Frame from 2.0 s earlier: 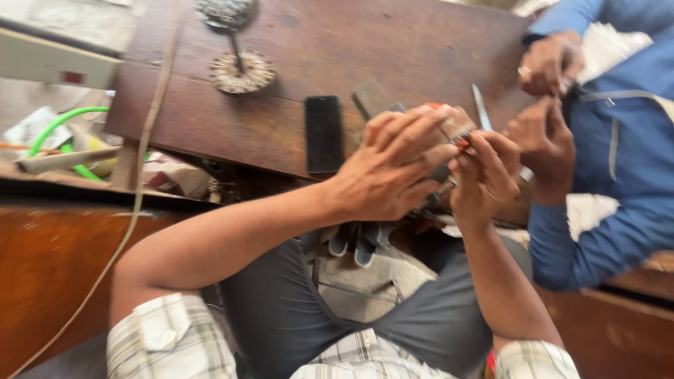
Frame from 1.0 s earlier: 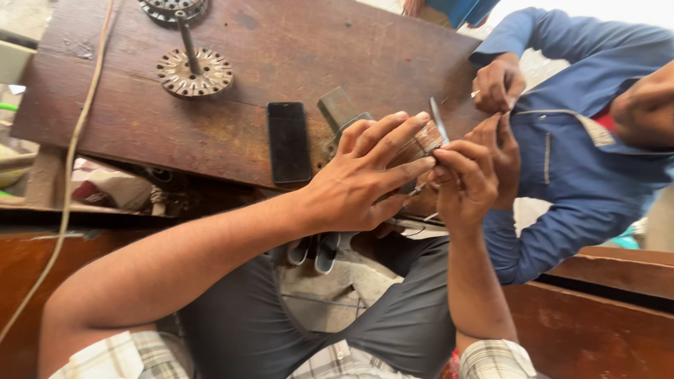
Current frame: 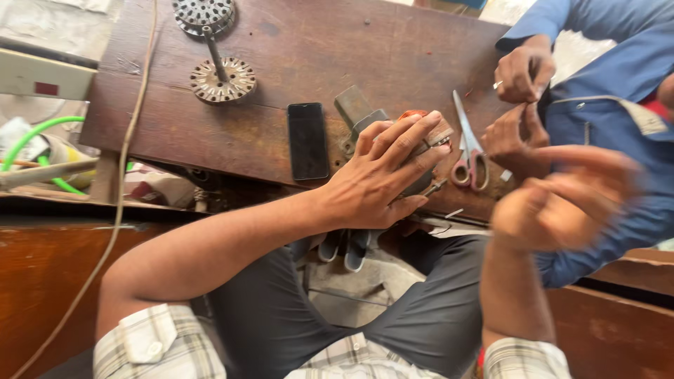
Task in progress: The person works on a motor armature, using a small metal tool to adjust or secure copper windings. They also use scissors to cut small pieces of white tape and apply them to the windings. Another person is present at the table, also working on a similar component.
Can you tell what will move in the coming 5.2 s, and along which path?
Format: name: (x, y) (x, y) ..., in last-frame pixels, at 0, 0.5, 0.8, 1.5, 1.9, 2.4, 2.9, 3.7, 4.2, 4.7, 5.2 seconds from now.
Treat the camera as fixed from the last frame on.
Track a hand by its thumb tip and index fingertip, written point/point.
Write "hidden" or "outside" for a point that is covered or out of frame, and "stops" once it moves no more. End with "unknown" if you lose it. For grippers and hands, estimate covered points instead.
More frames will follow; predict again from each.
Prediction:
left hand: (423, 202)/(445, 148) (422, 165)/(396, 91) (407, 167)/(397, 150) (399, 169)/(390, 153) (395, 168)/(387, 155) (397, 169)/(386, 159) (392, 172)/(384, 156) (388, 169)/(386, 152) (389, 169)/(387, 154) (391, 169)/(389, 157) (386, 165)/(384, 152)
right hand: (532, 185)/(544, 180) (446, 206)/(488, 178) (414, 194)/(429, 184) (401, 193)/(408, 186) (534, 207)/(551, 202) (392, 202)/(404, 185) (397, 198)/(405, 187) (608, 330)/outside (571, 361)/outside (545, 348)/outside (584, 376)/outside

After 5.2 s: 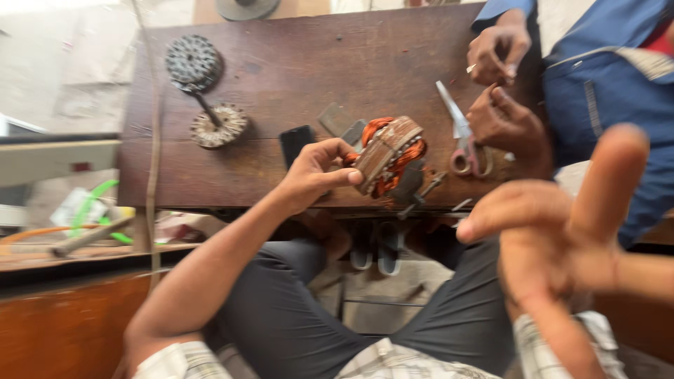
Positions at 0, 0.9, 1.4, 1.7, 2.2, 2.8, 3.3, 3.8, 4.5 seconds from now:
left hand: (359, 178)/(357, 164) (381, 147)/(369, 141) (367, 119)/(362, 123) (365, 116)/(365, 117) (373, 116)/(369, 114) (369, 113)/(364, 109) (359, 117)/(360, 93) (355, 116)/(349, 88) (329, 120)/(317, 96)
right hand: (559, 365)/outside (198, 315)/(175, 261) (189, 323)/(215, 296) (197, 321)/(221, 294) (188, 323)/(201, 298) (215, 330)/(232, 294) (216, 298)/(235, 265) (240, 304)/(212, 255) (235, 337)/(211, 289)

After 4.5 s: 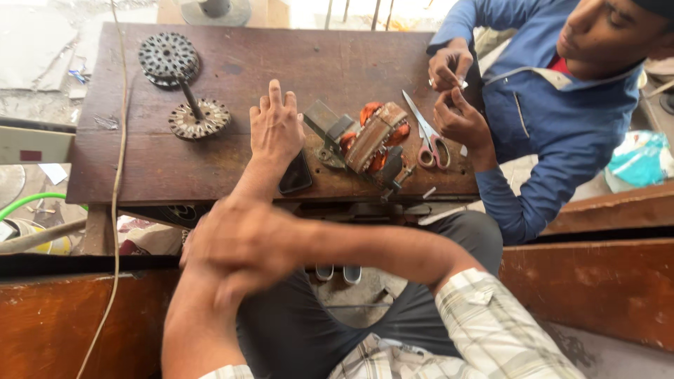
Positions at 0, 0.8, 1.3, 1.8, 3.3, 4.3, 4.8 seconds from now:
motor stator with copper windings: (376, 137) (374, 128) (383, 125) (380, 128) (377, 137) stops
left hand: (297, 118)/(286, 96) (354, 150)/(349, 145) (358, 145)/(347, 143) (362, 154)/(356, 126) (357, 180)/(358, 130) (360, 179)/(360, 125) (353, 181)/(352, 128)
right hand: (222, 304)/(192, 260) (369, 173)/(377, 159) (369, 169)/(375, 161) (377, 169)/(378, 159) (385, 182)/(384, 168) (384, 174)/(384, 168) (376, 179)/(378, 163)

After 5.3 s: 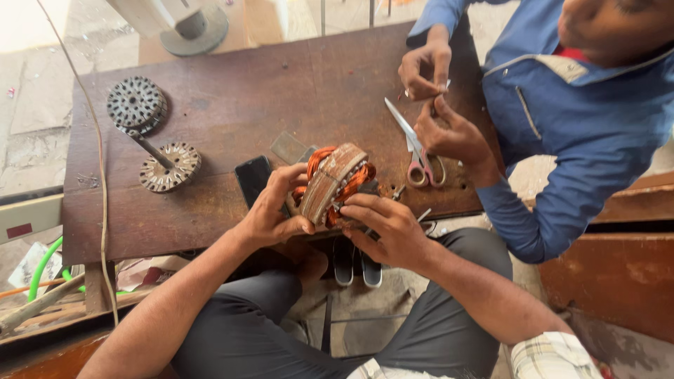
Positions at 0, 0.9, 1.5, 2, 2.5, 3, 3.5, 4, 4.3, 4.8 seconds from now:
left hand: (312, 233)/(307, 166) (313, 234)/(306, 169) (309, 244)/(311, 180) (309, 186)/(307, 188) (309, 194)/(299, 200) (306, 171)/(303, 167) (309, 237)/(294, 152) (308, 240)/(290, 147) (312, 239)/(292, 155) (306, 246)/(290, 154)

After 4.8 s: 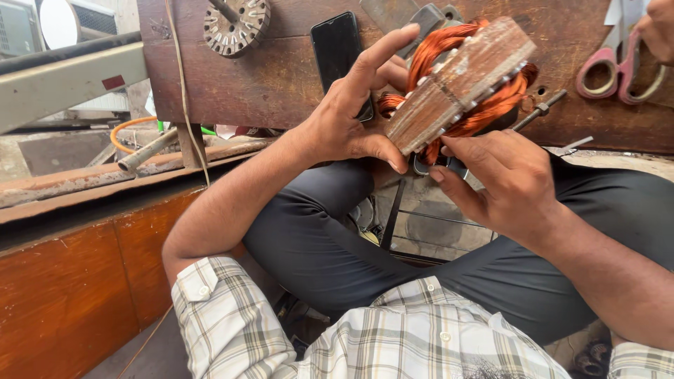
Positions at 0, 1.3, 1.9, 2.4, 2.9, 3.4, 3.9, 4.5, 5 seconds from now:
motor stator with copper windings: (460, 85) (453, 91) (452, 90) (452, 98) (454, 98) (451, 95) (451, 97) (453, 99) (458, 101)
left hand: (391, 181)/(395, 39) (405, 164)/(413, 98) (398, 168)/(408, 99) (395, 172)/(416, 101) (396, 171)/(413, 102) (391, 172)/(414, 100) (393, 173)/(412, 103) stops
right hand: (435, 172)/(447, 138) (606, 169)/outside (442, 178)/(451, 140) (430, 191)/(442, 141) (638, 205)/outside (483, 169)/(484, 144) (434, 188)/(436, 144) (435, 189)/(439, 142) (529, 221)/(581, 187)

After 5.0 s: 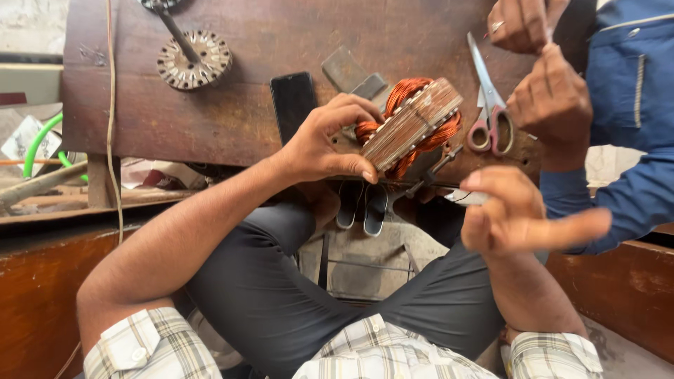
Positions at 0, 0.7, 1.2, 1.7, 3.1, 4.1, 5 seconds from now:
motor stator with copper windings: (412, 124) (409, 119) (414, 118) (415, 119) (415, 120) (415, 120) (396, 112)
left hand: (366, 183)/(376, 128) (368, 183)/(375, 125) (371, 179)/(381, 123) (372, 179)/(383, 123) (373, 179)/(382, 124) (372, 180)/(383, 125) (367, 171)/(370, 113)
right hand: (471, 210)/(504, 178) (451, 164)/(551, 128) (439, 166)/(524, 119) (436, 169)/(509, 119) (419, 176)/(440, 136) (400, 192)/(403, 153) (473, 173)/(596, 165)

